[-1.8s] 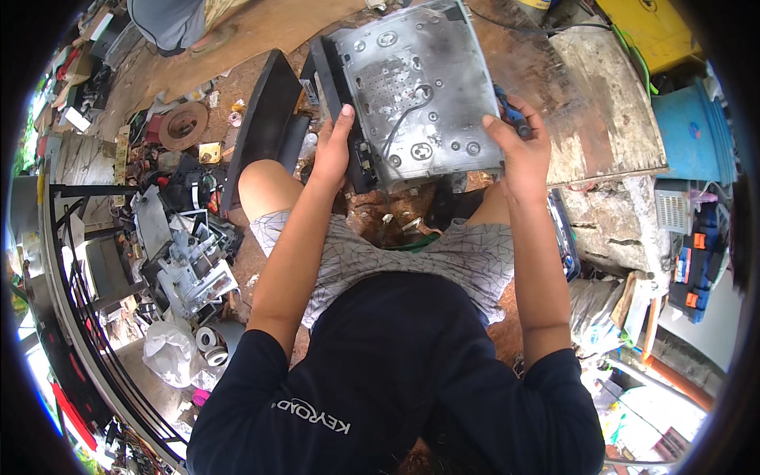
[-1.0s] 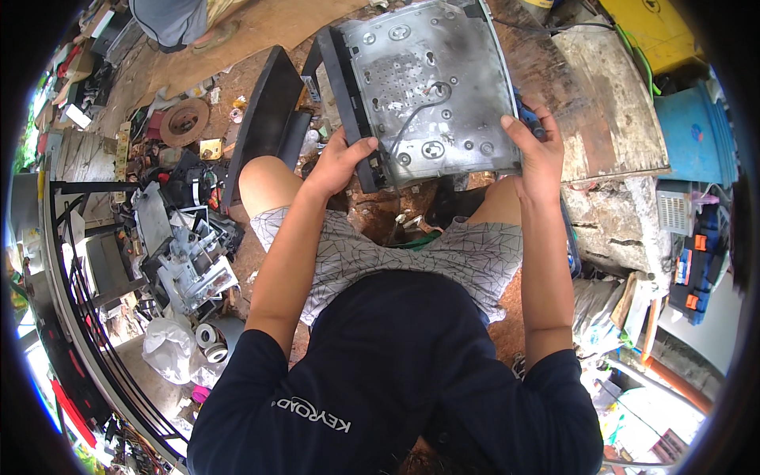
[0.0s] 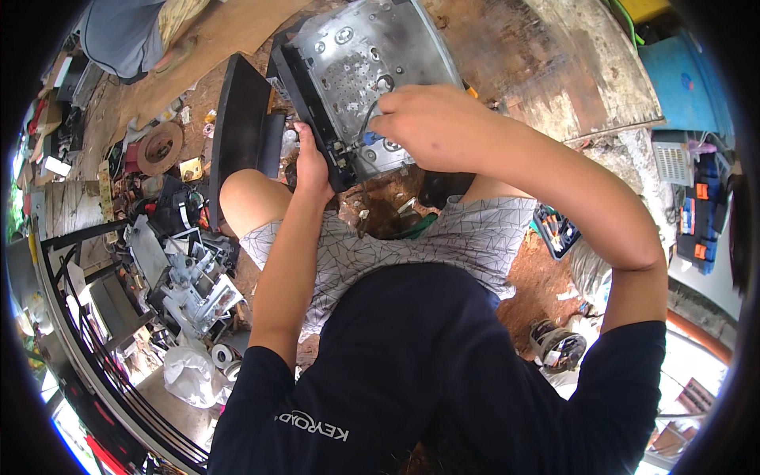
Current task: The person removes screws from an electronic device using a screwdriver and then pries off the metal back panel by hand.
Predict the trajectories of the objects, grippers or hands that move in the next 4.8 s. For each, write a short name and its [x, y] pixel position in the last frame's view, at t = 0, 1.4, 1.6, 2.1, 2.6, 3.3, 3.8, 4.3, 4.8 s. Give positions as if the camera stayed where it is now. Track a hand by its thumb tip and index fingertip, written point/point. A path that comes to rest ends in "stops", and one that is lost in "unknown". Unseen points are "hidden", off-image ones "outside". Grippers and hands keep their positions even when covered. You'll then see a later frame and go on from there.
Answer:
silver metal device chassis with black front panel: [362, 89] [354, 87] [353, 87] [312, 84] [292, 103] [319, 94] [317, 88] [330, 80] [357, 28]
blue and black handled screwdriver: [370, 138] [360, 134] [359, 134] [547, 17] [435, 73] [552, 186] [535, 192] [537, 178] hidden
yellow and black handled pliers: [470, 91] [470, 91] [470, 91] [470, 91] [424, 69] [546, 190] [528, 195] [528, 182] hidden
left hand: [297, 120]/[337, 108] [286, 121]/[326, 103] [285, 119]/[324, 101] [261, 125]/[285, 112] [259, 132]/[281, 125] [290, 115]/[306, 113] [289, 106]/[297, 106] [303, 104]/[310, 104] [343, 87]/[312, 78]
right hand: [405, 133]/[392, 129] [371, 137]/[369, 127] [374, 135]/[366, 126] [520, 17]/[515, 5] [438, 85]/[449, 74] [543, 180]/[553, 186] [529, 192]/[543, 197] [521, 185]/[528, 185] [481, 54]/[491, 34]

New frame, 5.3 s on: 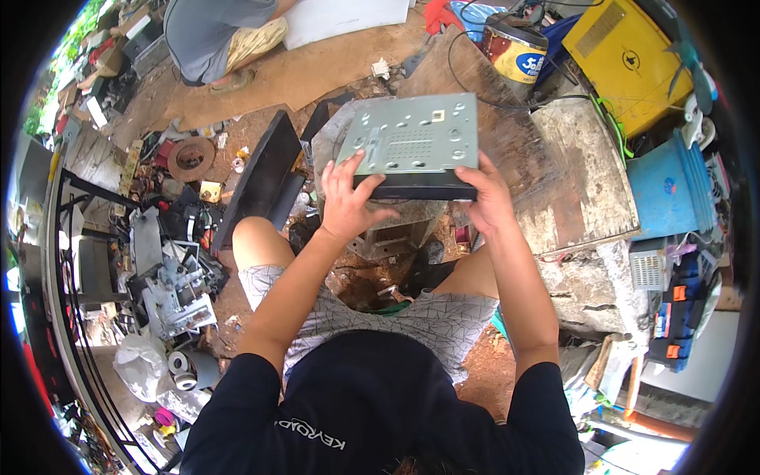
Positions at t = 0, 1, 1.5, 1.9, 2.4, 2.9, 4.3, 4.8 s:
silver metal device chassis with black front panel: [412, 145] [387, 183] [394, 188] [404, 195] [378, 196] [367, 196] [381, 189] [380, 185]
orange-handled screwdriver: [499, 295] [499, 295] [499, 295] [499, 295] [499, 295] [498, 293] [494, 152] [480, 146]
left hand: [386, 199]/[373, 169] [400, 188]/[380, 169] [391, 189]/[376, 175] [390, 179]/[391, 150] [360, 153]/[357, 150] [343, 147]/[342, 139] [438, 199]/[439, 173] [441, 201]/[445, 177]
right hand: [460, 168]/[458, 147] [464, 201]/[482, 159] [517, 277]/[522, 274] [533, 251]/[539, 243] [501, 314]/[506, 319] [480, 299]/[491, 295] [505, 146]/[518, 126] [492, 153]/[515, 157]

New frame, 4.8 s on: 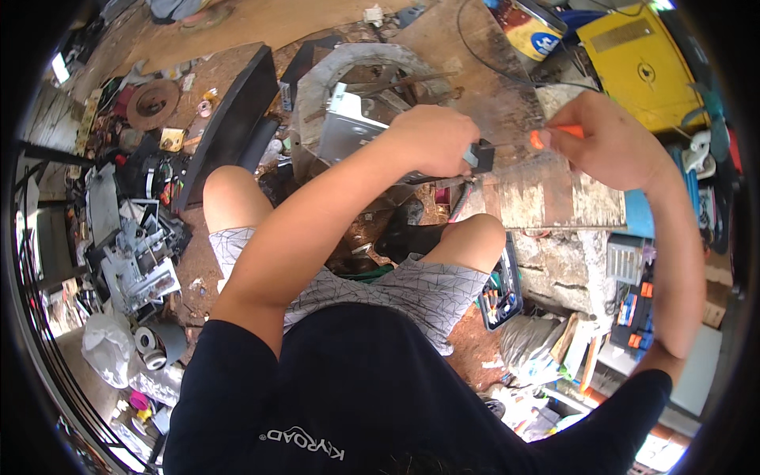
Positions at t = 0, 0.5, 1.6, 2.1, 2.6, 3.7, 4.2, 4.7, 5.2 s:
left hand: [463, 172]/[467, 145] [463, 179]/[466, 157] [458, 175]/[465, 149] [461, 175]/[466, 150] [457, 183]/[464, 159] [459, 180]/[465, 156] [459, 182]/[467, 160] [457, 180]/[462, 158] [455, 177]/[463, 152]
right hand: [548, 142]/[563, 150] [555, 142]/[548, 135] [535, 169]/[519, 131] [538, 146]/[533, 136] [541, 167]/[537, 158] [552, 174]/[552, 176] [544, 164]/[526, 142] [544, 160]/[542, 152] [532, 143]/[522, 124]

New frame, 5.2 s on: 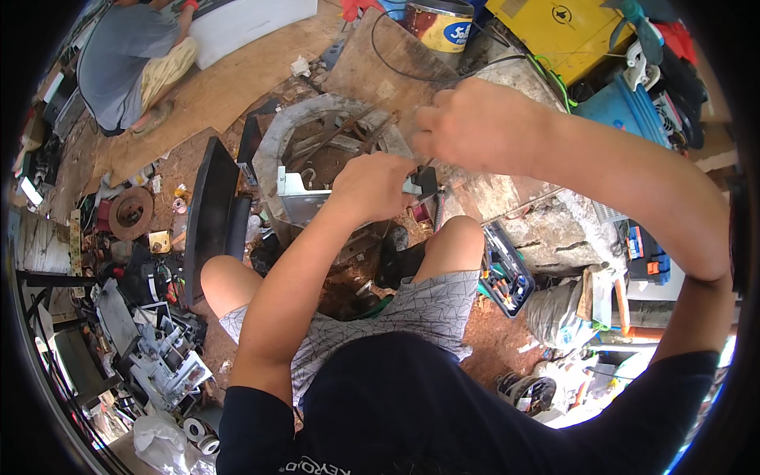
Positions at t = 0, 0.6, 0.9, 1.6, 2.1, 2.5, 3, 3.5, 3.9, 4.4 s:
silver metal device chassis with black front panel: [344, 194] [345, 195] [342, 195] [343, 196] [343, 196] [353, 197] [357, 148] [359, 132] [397, 167] [376, 192]
orange-handled screwdriver: hidden [458, 138] [461, 138] [462, 139] [457, 142] [506, 145] [469, 208] [453, 153] [421, 161] [436, 158]
left hand: [407, 201]/[406, 175] [408, 200]/[406, 174] [407, 198]/[404, 173] [409, 196]/[404, 171] [409, 191]/[404, 168] [407, 174]/[406, 148] [346, 104]/[329, 74] [251, 98]/[265, 87] [334, 202]/[275, 153] [362, 214]/[346, 179]
right hand: [453, 148]/[439, 135] [456, 145]/[439, 112] [462, 142]/[441, 103] [468, 145]/[443, 107] [474, 146]/[455, 126] [515, 153]/[512, 134] [471, 203]/[461, 200] [443, 145]/[436, 138] [427, 163]/[421, 148] [440, 167]/[422, 140]

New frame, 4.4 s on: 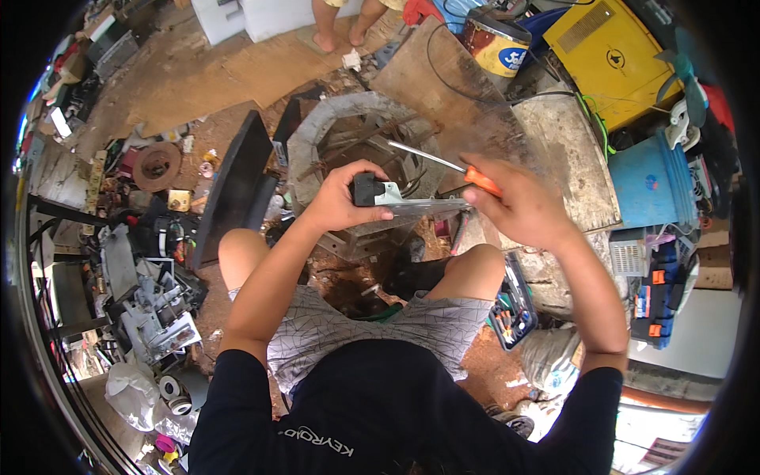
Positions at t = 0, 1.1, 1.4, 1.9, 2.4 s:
silver metal device chassis with black front panel: [410, 199] [431, 186] [429, 186] [438, 194] [430, 195]
orange-handled screwdriver: [477, 179] [450, 165] [437, 162] [447, 183] [438, 175]
left hand: [391, 217]/[383, 180] [402, 211]/[392, 181] [400, 210]/[392, 182] [404, 219]/[400, 192] [407, 219]/[405, 191]
right hand: [479, 189]/[467, 158] [468, 174]/[449, 159] [435, 161]/[455, 172] [461, 190]/[454, 173] [433, 188]/[440, 179]

